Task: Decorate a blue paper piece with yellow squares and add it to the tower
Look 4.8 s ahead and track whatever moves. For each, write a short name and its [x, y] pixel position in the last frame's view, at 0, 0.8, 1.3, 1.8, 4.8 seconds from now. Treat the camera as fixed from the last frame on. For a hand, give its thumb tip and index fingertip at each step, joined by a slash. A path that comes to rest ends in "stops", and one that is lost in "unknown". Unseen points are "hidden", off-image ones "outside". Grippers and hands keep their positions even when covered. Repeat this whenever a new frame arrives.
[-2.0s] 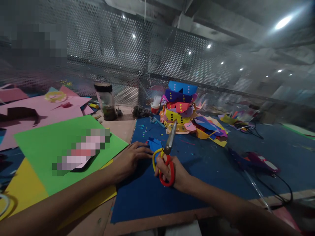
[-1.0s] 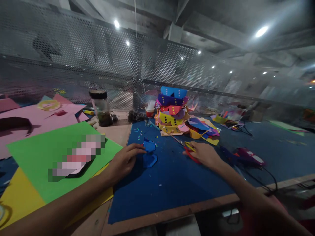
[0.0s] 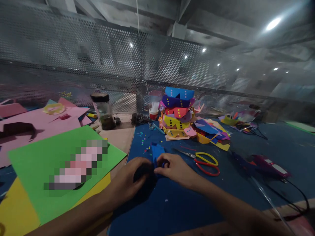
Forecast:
notched blue paper piece: [157, 155] [157, 152] [154, 159] hidden [140, 153]
left hand: [147, 174]/[152, 167] [141, 156]/[138, 140] [142, 155]/[140, 139] unknown
right hand: [155, 171]/[157, 167] [171, 151]/[169, 149] [174, 148]/[169, 142] [173, 142]/[169, 138] [226, 125]/[227, 123]

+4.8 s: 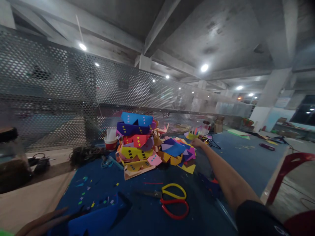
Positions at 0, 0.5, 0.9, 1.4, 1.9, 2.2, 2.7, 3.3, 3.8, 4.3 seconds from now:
rectangular yellow paper sheet: [192, 136] [191, 130] [175, 128] outside outside outside outside outside outside outside
right hand: [189, 143]/[190, 141] [200, 125]/[201, 124] [195, 123]/[192, 120] [112, 212]/[104, 215] [117, 206]/[118, 201] [115, 204]/[115, 203] [112, 218]/[114, 218] [115, 214]/[113, 222] [117, 211]/[114, 221] [136, 184]/[127, 191]

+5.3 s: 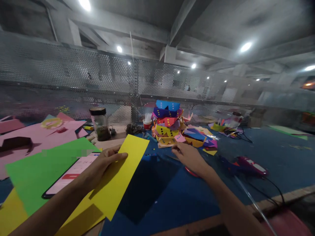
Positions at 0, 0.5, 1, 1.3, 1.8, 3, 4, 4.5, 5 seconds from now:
red and yellow handled scissors: [190, 170] [190, 170] [190, 170] [190, 170] [185, 163] [159, 160] [160, 164] stops
notched blue paper piece: [150, 156] [140, 162] [141, 156] [142, 144] stops
rectangular yellow paper sheet: [121, 174] [120, 212] [127, 213] [126, 202] [123, 195] [114, 182] [115, 176] stops
left hand: [131, 157]/[136, 152] [128, 201]/[134, 199] [132, 209]/[141, 206] [136, 191]/[140, 188] [138, 175]/[142, 173] [131, 156]/[131, 160] [130, 151]/[128, 154] [129, 152]/[127, 157] [130, 153]/[128, 157]
right hand: [175, 150]/[173, 150] [158, 162]/[155, 155] [150, 152]/[149, 151] [156, 141]/[155, 138] [200, 168]/[196, 166] [161, 171]/[166, 172] [164, 179]/[170, 178] stops

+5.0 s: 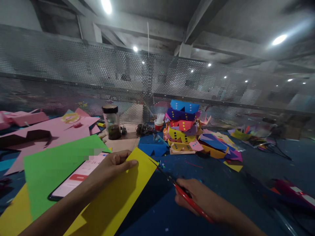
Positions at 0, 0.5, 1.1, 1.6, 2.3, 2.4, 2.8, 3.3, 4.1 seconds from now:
red and yellow handled scissors: [178, 187] [178, 188] [178, 188] [178, 188] [178, 188] [178, 189] [177, 188] [175, 190] [173, 194]
rectangular yellow paper sheet: [122, 191] [122, 191] [121, 192] [121, 193] [120, 193] [120, 194] [119, 194] [121, 196] [122, 202]
left hand: [140, 162]/[137, 165] [139, 162]/[137, 165] [139, 163]/[135, 166] [141, 162]/[137, 166] [143, 164]/[138, 165] [143, 165]/[137, 165] [141, 165]/[135, 166] [142, 168]/[139, 168] [143, 171]/[143, 173]

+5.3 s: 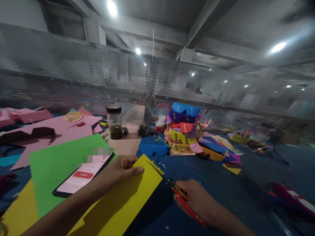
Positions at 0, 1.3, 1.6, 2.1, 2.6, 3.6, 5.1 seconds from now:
red and yellow handled scissors: [176, 190] [174, 192] [174, 192] [174, 192] [174, 193] [189, 187] [186, 188]
rectangular yellow paper sheet: [125, 198] [130, 202] [130, 202] [130, 203] [130, 203] [127, 194] hidden
thin yellow paper strip: hidden [157, 171] [157, 171] [157, 171] [157, 172] [158, 195] [158, 195]
left hand: [146, 170]/[146, 171] [148, 172]/[143, 179] [148, 173]/[143, 180] [148, 172]/[140, 180] [148, 173]/[140, 181] [140, 156]/[142, 159] [148, 180]/[151, 180]
right hand: [178, 198]/[184, 201] [175, 200]/[180, 203] [176, 200]/[180, 205] [177, 200]/[181, 206] [177, 200]/[180, 206] [192, 194]/[194, 187] unknown

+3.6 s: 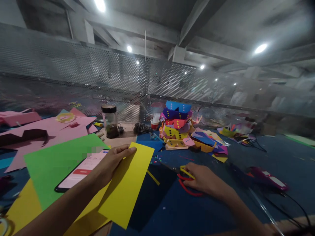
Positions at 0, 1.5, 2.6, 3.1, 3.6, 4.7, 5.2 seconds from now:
red and yellow handled scissors: [182, 175] [180, 175] [184, 169] [161, 172] [159, 171] [166, 161] [162, 176]
rectangular yellow paper sheet: [128, 182] hidden [203, 136] stops
thin yellow paper strip: [154, 178] [154, 178] [154, 178] [154, 178] hidden [154, 172] [147, 160]
left hand: [138, 150]/[139, 153] [146, 171]/[148, 171] [148, 175]/[149, 178] [143, 175]/[146, 178] unknown

